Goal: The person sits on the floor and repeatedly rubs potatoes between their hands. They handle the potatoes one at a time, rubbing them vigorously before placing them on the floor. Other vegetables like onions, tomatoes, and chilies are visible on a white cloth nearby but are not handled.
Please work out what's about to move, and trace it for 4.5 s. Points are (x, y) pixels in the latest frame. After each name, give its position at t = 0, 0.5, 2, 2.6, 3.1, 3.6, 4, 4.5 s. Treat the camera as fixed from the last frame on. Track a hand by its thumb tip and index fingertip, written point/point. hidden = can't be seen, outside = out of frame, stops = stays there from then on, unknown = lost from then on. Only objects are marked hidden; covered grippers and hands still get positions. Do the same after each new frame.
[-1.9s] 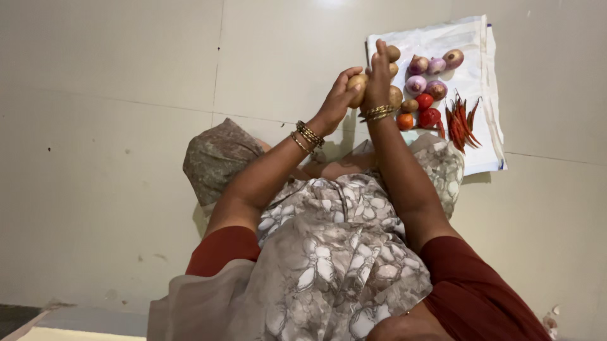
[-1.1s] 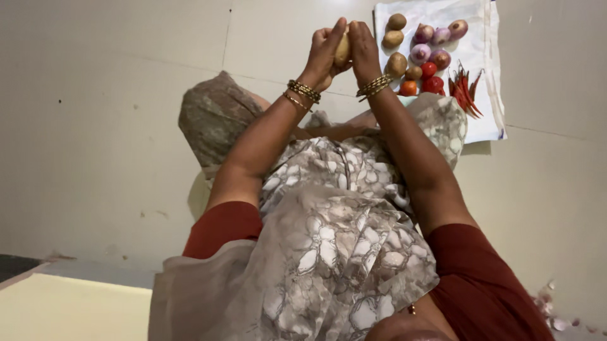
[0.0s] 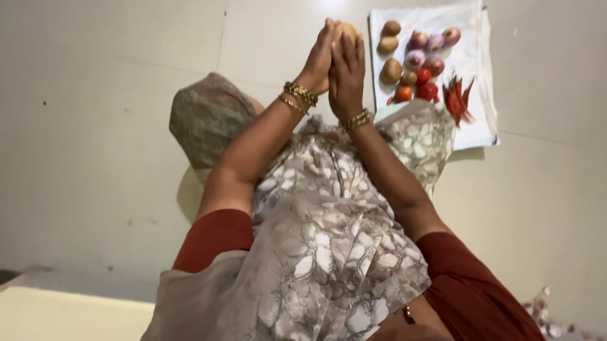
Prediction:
large light tan potato: (345, 36) (363, 20) (335, 32) (357, 56) (314, 13) (357, 60) (324, 26) (358, 57)
left hand: (325, 23)/(344, 23) (348, 15)/(366, 17) (338, 28)/(334, 12) (352, 42)/(355, 32) (300, 1)/outside (368, 67)/(364, 39) (319, 13)/(320, 7) (361, 50)/(366, 33)
right hand: (334, 64)/(334, 43) (353, 26)/(353, 19) (344, 37)/(359, 8) (382, 21)/(370, 4) (310, 61)/(314, 25) (374, 20)/(368, 2) (323, 51)/(338, 15) (389, 17)/(390, 3)

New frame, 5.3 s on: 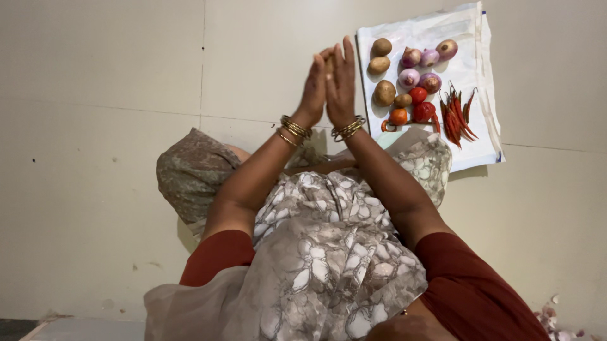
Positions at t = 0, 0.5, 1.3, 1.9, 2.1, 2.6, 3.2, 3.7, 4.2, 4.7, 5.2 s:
large light tan potato: (330, 65) (345, 81) (343, 76) (309, 48) (329, 56) (335, 68) (346, 83) (314, 53) (355, 90) (314, 53) (340, 79)
left hand: (317, 59)/(337, 48) (349, 78)/(346, 61) (324, 59)/(349, 64) (294, 40)/(301, 29) (322, 53)/(328, 41) (327, 60)/(334, 48) (345, 76)/(352, 61) (306, 52)/(307, 39) (352, 82)/(358, 69) (300, 48)/(309, 38) (346, 73)/(343, 60)
right hand: (330, 71)/(338, 41) (365, 51)/(356, 42) (369, 54)/(341, 54) (305, 95)/(309, 62) (327, 77)/(339, 41) (336, 65)/(351, 36) (360, 53)/(358, 32) (316, 90)/(320, 55) (382, 46)/(385, 29) (312, 95)/(315, 63) (354, 57)/(341, 45)

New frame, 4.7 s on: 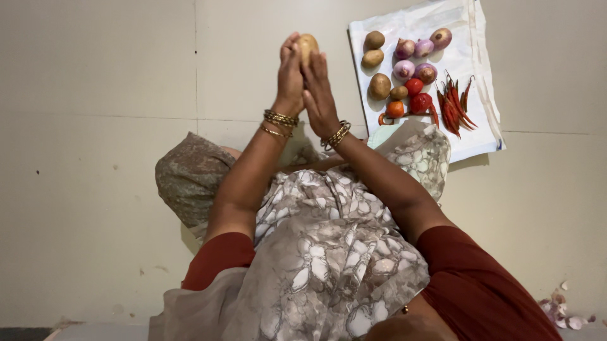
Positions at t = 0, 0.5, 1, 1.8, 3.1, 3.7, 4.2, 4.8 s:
large light tan potato: (306, 49) (333, 74) (314, 50) (326, 65) (307, 50) (327, 66) (317, 68) (276, 81)
large brown potato: (379, 86) (379, 86) (379, 86) (379, 86) (379, 86) (379, 86) (379, 86) (368, 89)
left hand: (292, 45)/(301, 34) (340, 68)/(336, 55) (299, 44)/(307, 36) (326, 57)/(322, 45) (291, 44)/(300, 33) (319, 56)/(322, 49) (309, 58)/(307, 50) (272, 79)/(250, 63)
right hand: (306, 92)/(308, 60) (347, 52)/(334, 40) (316, 72)/(333, 42) (337, 59)/(334, 40) (305, 88)/(310, 50) (325, 60)/(333, 38) (325, 66)/(338, 46) (373, 80)/(372, 72)

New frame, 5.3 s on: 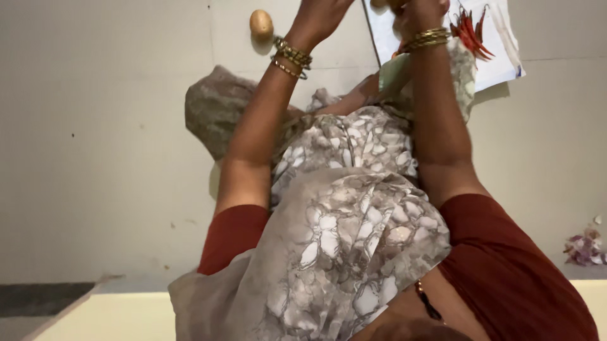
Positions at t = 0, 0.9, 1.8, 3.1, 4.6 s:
large brown potato: (398, 6) outside outside outside outside

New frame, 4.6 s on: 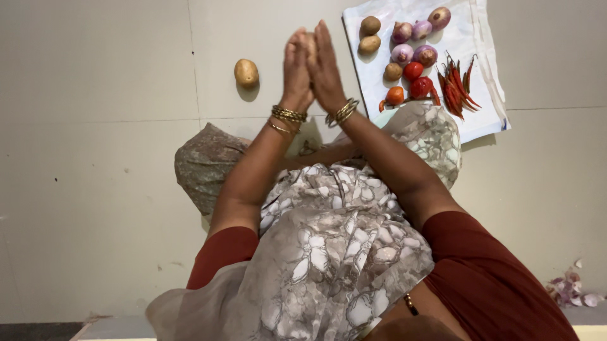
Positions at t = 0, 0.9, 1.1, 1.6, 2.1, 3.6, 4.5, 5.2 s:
large brown potato: (308, 45) (305, 43) (304, 42) (340, 63) (308, 40) (315, 48) (329, 56) (338, 64)
left hand: (295, 36)/(304, 31) (292, 36)/(299, 24) (289, 36)/(299, 23) (347, 61)/(342, 40) (291, 29)/(305, 21) (308, 41)/(312, 31) (322, 48)/(329, 38) (335, 53)/(342, 42)
right hand: (310, 52)/(319, 21) (309, 63)/(320, 27) (304, 67)/(312, 33) (357, 22)/(338, 18) (310, 64)/(317, 27) (317, 54)/(331, 20) (336, 36)/(334, 11) (348, 27)/(330, 21)

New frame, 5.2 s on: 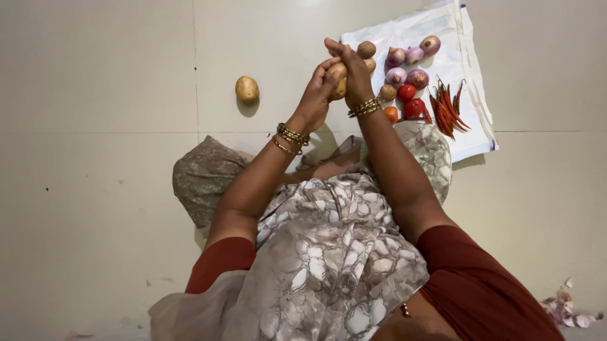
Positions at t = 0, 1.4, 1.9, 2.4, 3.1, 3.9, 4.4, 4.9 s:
large brown potato: (337, 81) (325, 77) (332, 80) hidden hidden (334, 82) (301, 50) (334, 79)
left hand: (334, 71)/(340, 60) (309, 59)/(323, 54) (321, 67)/(331, 61) (294, 56)/(324, 53) (304, 57)/(314, 58) (339, 84)/(337, 65) (286, 47)/(296, 34) (342, 77)/(339, 59)
right hand: (346, 47)/(330, 41) (320, 74)/(319, 51) (345, 51)/(328, 50) (313, 77)/(307, 58) (317, 71)/(312, 57) (340, 57)/(323, 54) (305, 85)/(302, 58) (338, 51)/(327, 40)

